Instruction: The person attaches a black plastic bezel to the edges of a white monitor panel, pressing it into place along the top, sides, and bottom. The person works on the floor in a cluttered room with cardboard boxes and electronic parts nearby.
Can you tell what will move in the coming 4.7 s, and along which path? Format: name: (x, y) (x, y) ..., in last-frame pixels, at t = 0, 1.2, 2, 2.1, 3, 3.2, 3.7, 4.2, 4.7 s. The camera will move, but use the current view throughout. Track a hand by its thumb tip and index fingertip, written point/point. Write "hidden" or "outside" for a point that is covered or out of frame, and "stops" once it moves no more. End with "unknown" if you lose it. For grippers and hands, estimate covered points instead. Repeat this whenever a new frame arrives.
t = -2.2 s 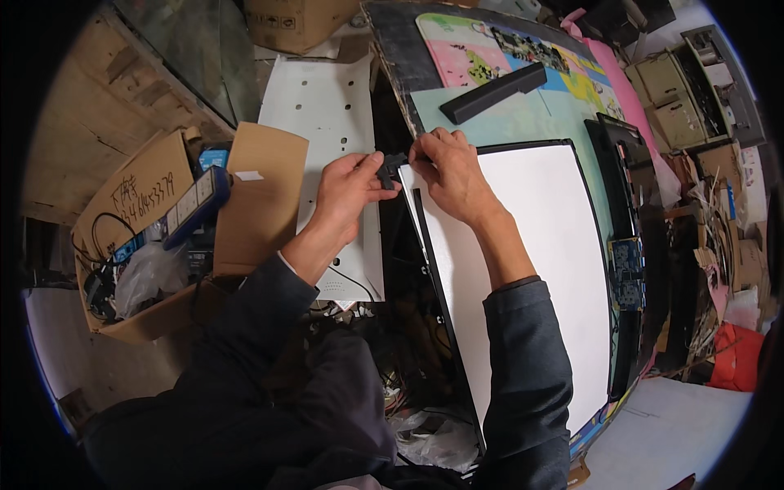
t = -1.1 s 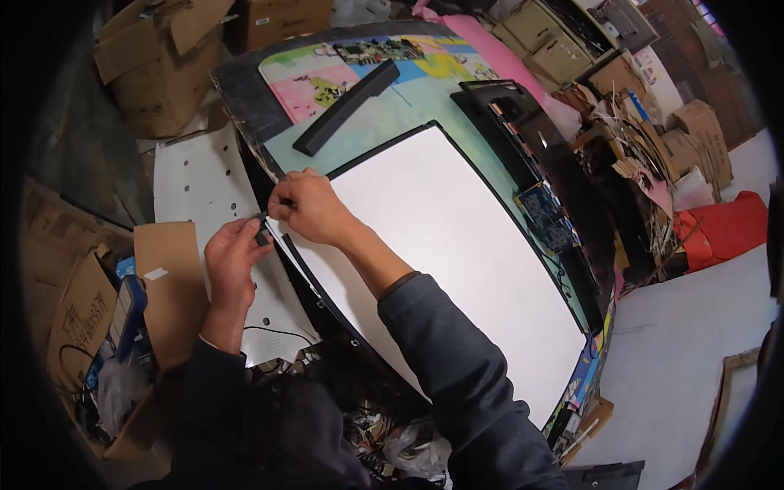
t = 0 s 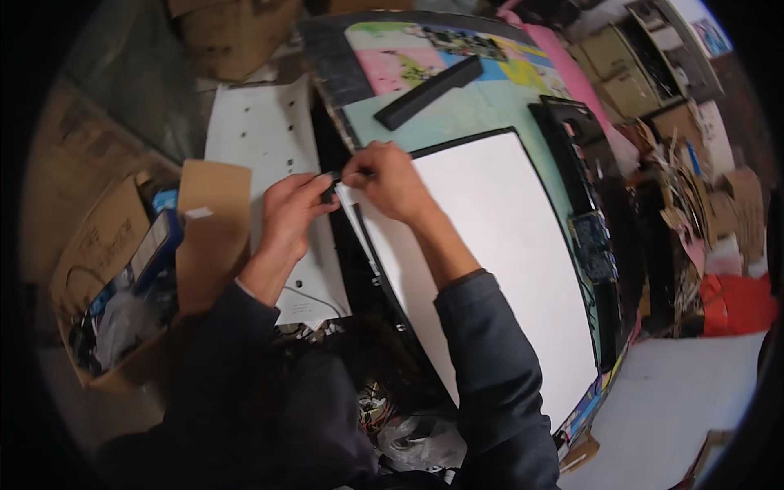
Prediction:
black plastic corner piece: (331, 187) (344, 179) (336, 186) (336, 186) (341, 185) stops
left hand: (324, 177)/(325, 177) (338, 176)/(335, 178) (320, 172)/(329, 182) (322, 173)/(330, 182) (333, 180)/(334, 182) (333, 180)/(334, 180) (334, 179)/(338, 181) stops
right hand: (353, 179)/(352, 174) (367, 175)/(356, 161) (355, 177)/(352, 170) (356, 176)/(353, 170) (358, 179)/(356, 171) (358, 179)/(356, 172) (369, 168)/(366, 162) (360, 171)/(363, 168) (359, 174)/(363, 171)

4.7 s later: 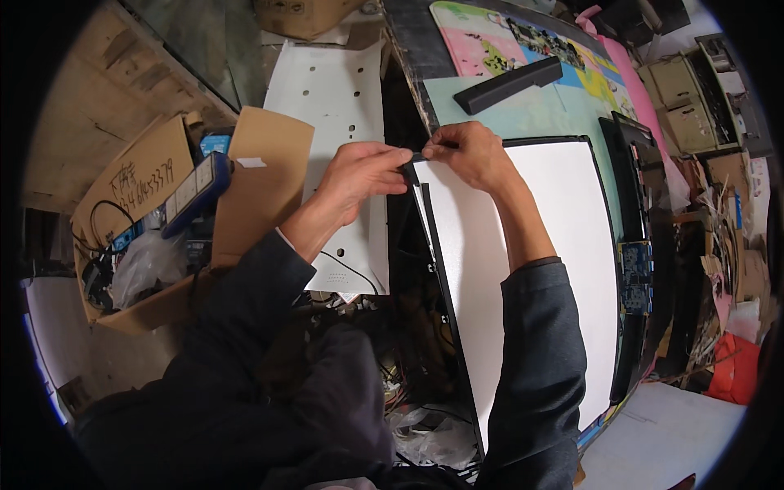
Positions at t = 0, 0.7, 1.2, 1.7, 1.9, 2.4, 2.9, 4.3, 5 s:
left hand: (407, 153)/(407, 162) (416, 162)/(403, 178) (417, 165)/(419, 179) (415, 171)/(418, 182) (416, 171)/(419, 182) (417, 171)/(419, 183) (415, 169)/(415, 183) (422, 189)/(417, 191) (427, 181)/(419, 191)
right hand: (431, 153)/(435, 151) (430, 149)/(433, 153) (448, 166)/(448, 162) (436, 194)/(438, 190) (435, 203)/(440, 198) (442, 218)/(450, 210) (427, 189)/(431, 187) (435, 180)/(436, 181) (459, 236)/(458, 236)

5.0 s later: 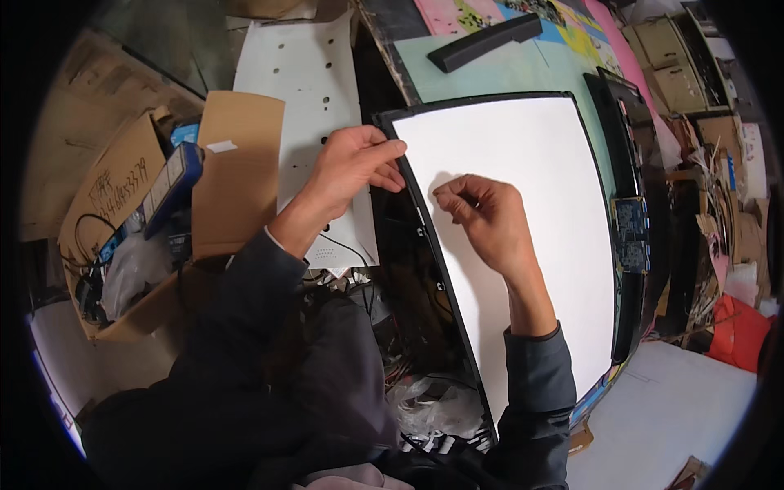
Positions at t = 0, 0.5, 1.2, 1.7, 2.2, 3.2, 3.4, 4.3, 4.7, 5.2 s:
black plastic corner piece: (385, 119) (385, 119) (385, 119) (385, 119) (386, 121) (399, 113) (398, 114) (393, 118) (395, 114) hidden
long thin black bezel strip: (447, 282) (448, 283) (451, 289) (421, 221) (412, 209) (408, 209) (408, 209) (425, 240) (416, 234) (449, 298)
left hand: (404, 143)/(397, 154) (403, 142)/(396, 153) (403, 142)/(397, 152) (406, 147)/(396, 152) (403, 137)/(397, 132) (403, 114)/(400, 112) (410, 112)/(405, 114) (394, 111)/(386, 126) (391, 106)/(389, 126) (382, 103)/(391, 117)
right hand: (443, 198)/(442, 198) (434, 241)/(441, 217) (437, 252)/(439, 230) (433, 265)/(438, 222) (436, 255)/(430, 213) (427, 258)/(429, 213) (433, 257)/(429, 213) (436, 266)/(441, 222) (441, 285)/(448, 242) (526, 421)/(540, 409)

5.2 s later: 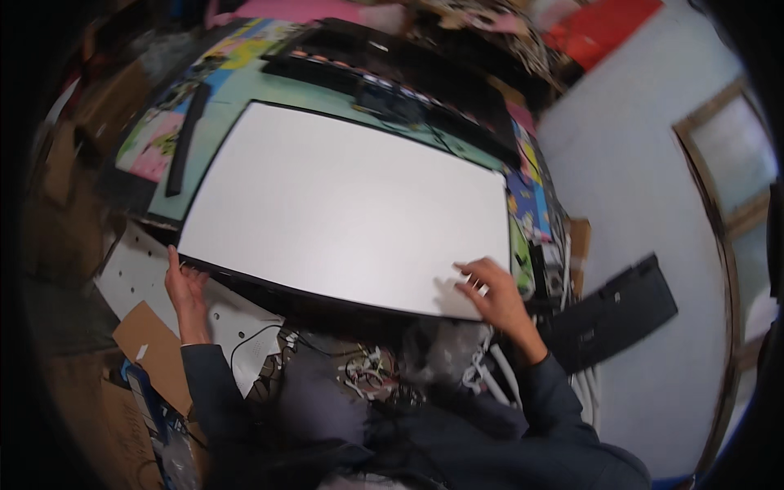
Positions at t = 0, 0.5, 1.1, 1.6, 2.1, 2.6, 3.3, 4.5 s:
black plastic corner piece: hidden hidden (535, 267) (527, 260) (533, 264) (558, 343) (522, 331) (522, 331)
left hand: (175, 246)/(191, 245) (172, 236)/(185, 234) (231, 245)/(240, 245) (243, 273)/(250, 275) (298, 338)/(300, 305) (472, 365)/(467, 357) (471, 311)/(471, 313) (469, 312)/(468, 314)
right hand: (464, 288)/(462, 269) (529, 312)/(521, 312) (505, 304)/(495, 304) (518, 258)/(519, 258) (521, 262)/(523, 258) (535, 342)/(541, 333) (504, 326)/(512, 318) (501, 329)/(511, 318)

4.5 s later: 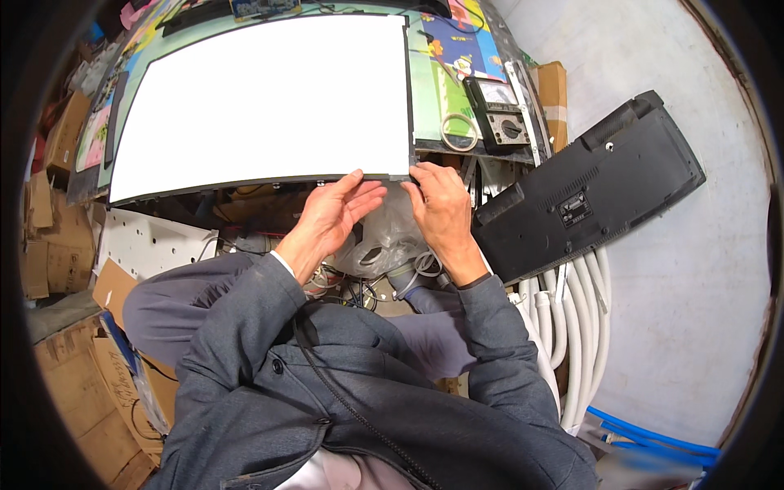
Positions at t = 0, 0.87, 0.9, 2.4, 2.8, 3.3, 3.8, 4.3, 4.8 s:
black plastic corner piece: (405, 176) (419, 172) (421, 172) stops
left hand: (356, 170)/(368, 176) (397, 185)/(395, 170) (396, 185)/(395, 171) (391, 183)/(395, 170) (390, 186)/(401, 174) (390, 185)/(405, 173) (387, 186)/(405, 173) (393, 185)/(404, 174) (395, 184)/(406, 173)
right hand: (410, 187)/(417, 169) (428, 188)/(419, 177) (425, 186)/(415, 175) (408, 174)/(407, 178) stops

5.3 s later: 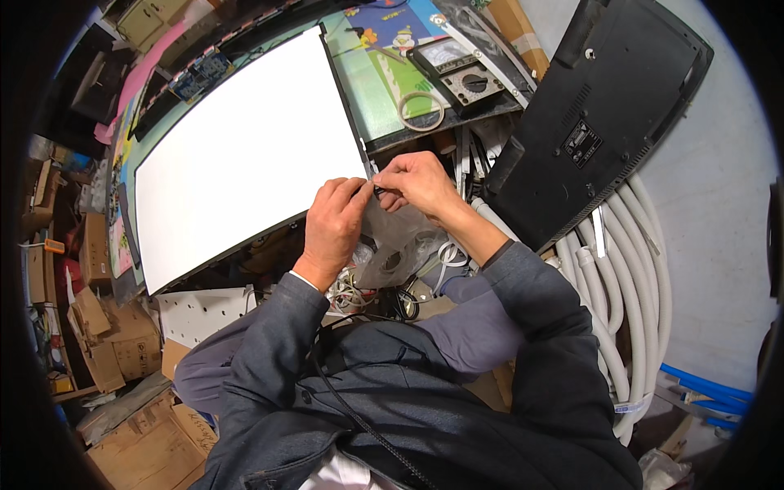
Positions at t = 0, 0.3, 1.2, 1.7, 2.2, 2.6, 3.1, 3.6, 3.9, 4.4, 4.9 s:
left hand: (361, 207)/(370, 183) (362, 206)/(371, 182) (362, 208)/(372, 183) (356, 199)/(360, 186) (357, 196)/(354, 186) (357, 189)/(372, 195) (359, 183)/(376, 191) (365, 186)/(379, 191) (366, 185)/(375, 185) (359, 183)/(367, 180) (355, 177)/(369, 174)
right hand: (376, 175)/(380, 184) (374, 174)/(379, 185) (375, 173)/(380, 184) (375, 171)/(381, 184) (375, 173)/(381, 182) (375, 171)/(383, 181) (375, 167)/(382, 180) (375, 165)/(382, 180) (381, 168)/(386, 183) (404, 178)/(393, 159) (383, 173)/(377, 164)

